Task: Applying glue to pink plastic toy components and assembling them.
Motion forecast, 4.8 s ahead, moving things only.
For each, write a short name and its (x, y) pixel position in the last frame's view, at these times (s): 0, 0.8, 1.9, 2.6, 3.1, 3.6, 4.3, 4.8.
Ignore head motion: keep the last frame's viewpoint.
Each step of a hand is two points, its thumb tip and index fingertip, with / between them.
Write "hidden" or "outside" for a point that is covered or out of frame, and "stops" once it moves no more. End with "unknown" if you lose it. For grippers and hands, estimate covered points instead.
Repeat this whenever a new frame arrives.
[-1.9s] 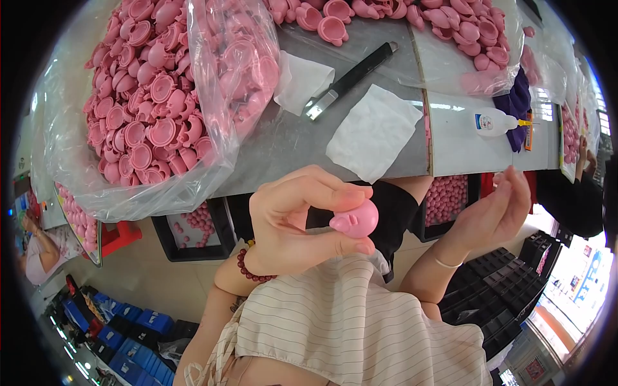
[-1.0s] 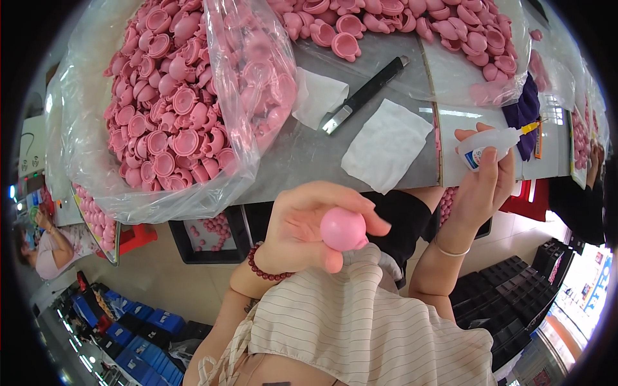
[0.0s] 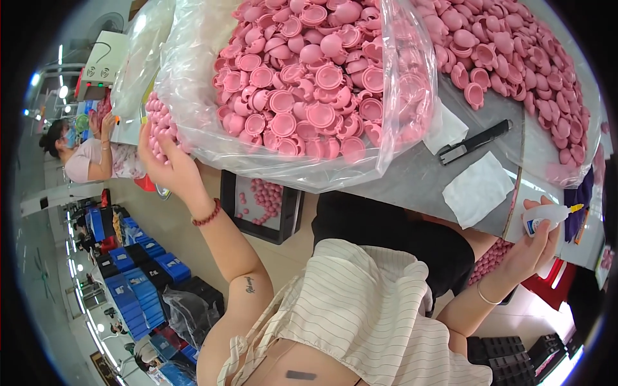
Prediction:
glue bottle with yellow nozzle: (547, 217) (518, 254) (527, 270) (496, 275) (529, 270) (501, 305) (506, 300) (510, 295)
pink rimmed toy half-shell: hidden hidden (423, 249) (459, 274) (457, 244) (460, 247) stops
left hand: (165, 132)/(155, 123) (301, 112)/(294, 111) (416, 270)/(409, 245) (445, 294)/(462, 255) (448, 271)/(459, 220) (449, 266)/(460, 220) (448, 270)/(461, 225) (443, 272)/(460, 228)
right hand: (550, 222)/(546, 200) (524, 271)/(513, 232) (536, 283)/(519, 255) (504, 288)/(486, 261) (536, 284)/(538, 244) (480, 356)/(507, 271) (487, 350)/(511, 270) (487, 344)/(515, 268)

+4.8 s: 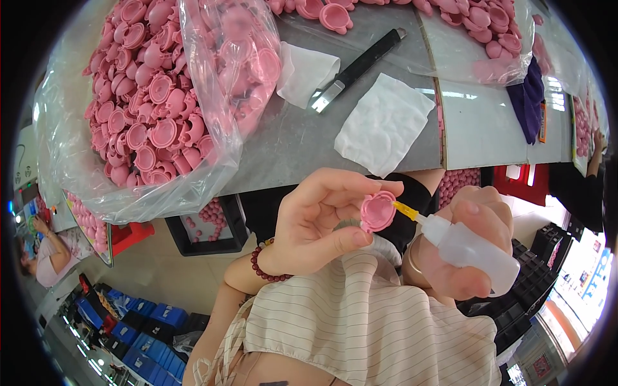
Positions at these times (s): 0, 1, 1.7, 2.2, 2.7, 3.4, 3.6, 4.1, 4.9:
glue bottle with yellow nozzle: (471, 254) (519, 118) (516, 116) (516, 116) (516, 116) (516, 116) (516, 116) (512, 113) (511, 117)
pink rimmed toy half-shell: (378, 211) (361, 206) (355, 243) (366, 209) (374, 213) (373, 209) (372, 211) (358, 226) (343, 237)
pink domed toy half-shell: (335, 17) (335, 17) (341, 15) (467, 149) (389, 208) (376, 216) (374, 219) (364, 229) (348, 237)
left hand: (369, 244)/(371, 183) (337, 225)/(358, 167) (342, 271)/(335, 205) (354, 243)/(358, 182) (370, 237)/(373, 189) (375, 256)/(380, 184) (378, 262)/(377, 189) (362, 278)/(367, 204) (340, 294)/(344, 206)
right hand: (459, 321)/(466, 215) (518, 124)/(535, 119) (344, 15)/outside (469, 160)/(480, 139) (386, 227)/(412, 203) (389, 233)/(395, 239) (405, 228)/(418, 227) (517, 124)/(538, 123) (519, 124)/(507, 94)

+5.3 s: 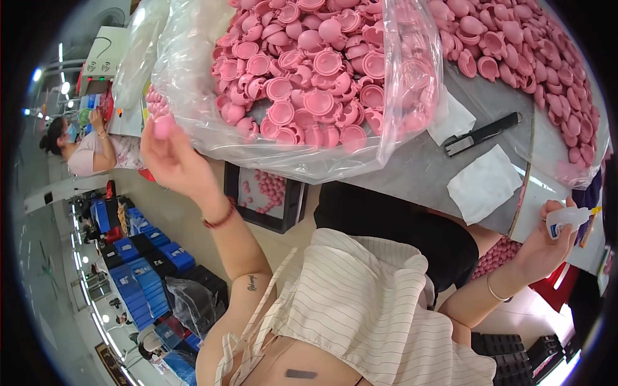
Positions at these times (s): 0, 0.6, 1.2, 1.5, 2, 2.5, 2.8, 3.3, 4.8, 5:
glue bottle with yellow nozzle: (567, 219) (564, 235) (526, 278) (496, 268) (504, 313) (504, 310) (508, 305) (515, 307) (572, 210) (572, 210)
pink rimmed toy half-shell: hidden hidden (422, 220) (457, 241) (461, 239) (465, 241) (465, 245) (460, 244) (438, 225) (439, 228)
left hand: (175, 128)/(159, 120) (234, 111)/(220, 101) (409, 232)/(413, 216) (446, 265)/(469, 216) (445, 260)/(465, 209) (444, 260)/(471, 218) (446, 262)/(472, 219) (442, 261)/(467, 220) (427, 245)/(439, 195) (425, 248)/(438, 200)
right hand: (570, 227)/(567, 198) (566, 244)/(566, 213) (525, 286)/(529, 244) (487, 288)/(500, 245) (474, 368)/(519, 283) (478, 364)/(517, 271) (485, 361)/(525, 266) (488, 360)/(530, 272) (515, 141)/(512, 115) (501, 98)/(493, 83)

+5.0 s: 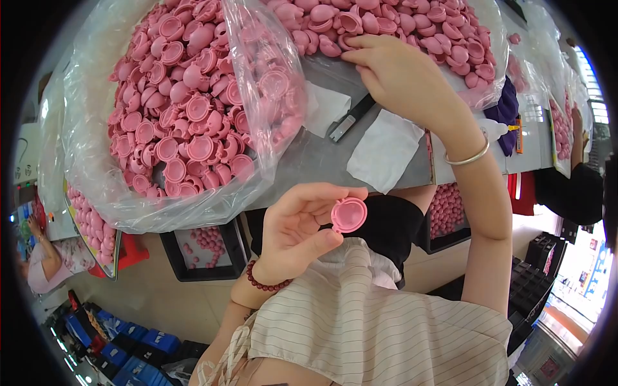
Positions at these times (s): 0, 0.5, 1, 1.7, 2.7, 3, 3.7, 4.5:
glue bottle with yellow nozzle: (493, 129) (493, 129) (493, 129) (493, 129) (496, 129) (472, 131) (475, 136) (470, 192)
pink rimmed toy half-shell: (349, 214) (359, 211) (366, 208) (378, 207) (362, 228) (351, 211) (85, 223) hidden
pink domed toy half-shell: (349, 42) (452, 158) (454, 157) (388, 211) (365, 232) (350, 213) (85, 223) hidden
left hand: (343, 237)/(337, 189) (352, 234)/(348, 183) (360, 235)/(361, 183) (379, 233)/(380, 190) (362, 264)/(366, 204) (346, 246)/(355, 195) (84, 217)/(78, 214) (196, 211)/(180, 181)
right hand: (368, 67)/(356, 57) (455, 162)/(455, 139) (462, 166)/(464, 145) (384, 217)/(399, 192) (490, 132)/(500, 121) (482, 140)/(476, 114) (483, 141)/(472, 119) (480, 189)/(461, 175)

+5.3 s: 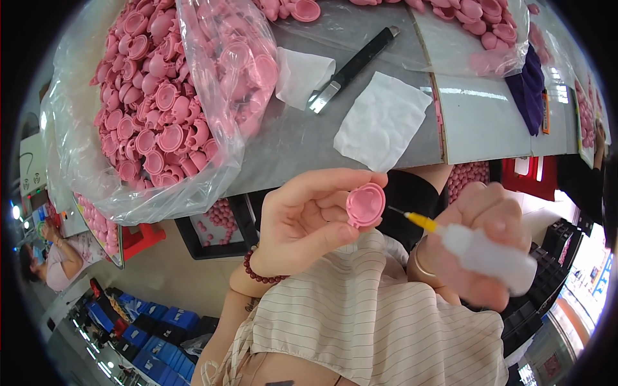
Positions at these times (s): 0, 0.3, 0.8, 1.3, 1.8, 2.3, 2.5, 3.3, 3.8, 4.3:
glue bottle with yellow nozzle: (488, 258) (453, 273) (460, 269) (464, 261) (472, 258) (455, 280) (487, 274) (514, 104) stops
pink rimmed toy half-shell: (365, 206) (369, 205) (370, 204) (369, 208) (364, 209) (365, 204) (364, 205) (334, 216) (314, 211) (370, 201)
pink domed toy half-shell: (305, 11) (305, 11) (305, 11) (305, 11) (305, 11) (305, 11) (305, 11) (305, 11) (462, 122) (451, 179)
left hand: (355, 237)/(363, 175) (358, 232)/(364, 175) (363, 239)/(355, 173) (357, 237)/(364, 180) (352, 238)/(356, 180) (354, 235)/(351, 180) (352, 234)/(351, 172) (312, 243)/(326, 174) (295, 237)/(303, 171) (362, 228)/(365, 171)
right hand: (480, 314)/(497, 212) (435, 344)/(443, 228) (447, 339)/(451, 221) (461, 334)/(464, 210) (457, 336)/(469, 229) (445, 340)/(448, 235) (490, 320)/(506, 224) (323, 25)/outside (460, 123)/(456, 103) (440, 183)/(450, 156)

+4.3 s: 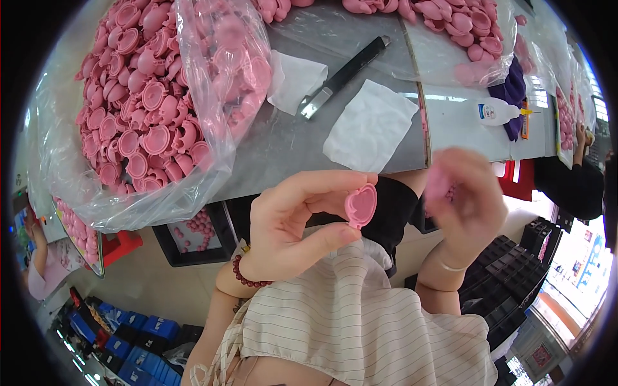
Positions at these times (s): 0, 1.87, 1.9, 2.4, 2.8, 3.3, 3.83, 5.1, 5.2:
glue bottle with yellow nozzle: (496, 112) (496, 112) (496, 112) (443, 79) (430, 67) (477, 83) (506, 123) (434, 198) (466, 196)
pink rimmed toy half-shell: (361, 206) (354, 231) (350, 245) (336, 213) (338, 216) (80, 248) (61, 215) hidden hidden
pink domed toy half-shell: (437, 183) (357, 239) (354, 252) (338, 214) (340, 218) (84, 244) (62, 212) hidden hidden
left hand: (353, 233)/(357, 177) (355, 274)/(362, 211) (350, 282)/(362, 216) (318, 245)/(339, 185) (343, 260)/(339, 189) (87, 247)/(77, 238) (61, 203)/(54, 196) (349, 256)/(357, 186) (351, 257)/(355, 183)
right hand: (426, 187)/(437, 161) (520, 154)/(531, 150) (521, 141)/(532, 139) (470, 91)/(480, 92) (435, 80)/(448, 73) (473, 96)/(476, 90) (513, 135)/(510, 110) (448, 216)/(445, 165) (474, 213)/(470, 167)

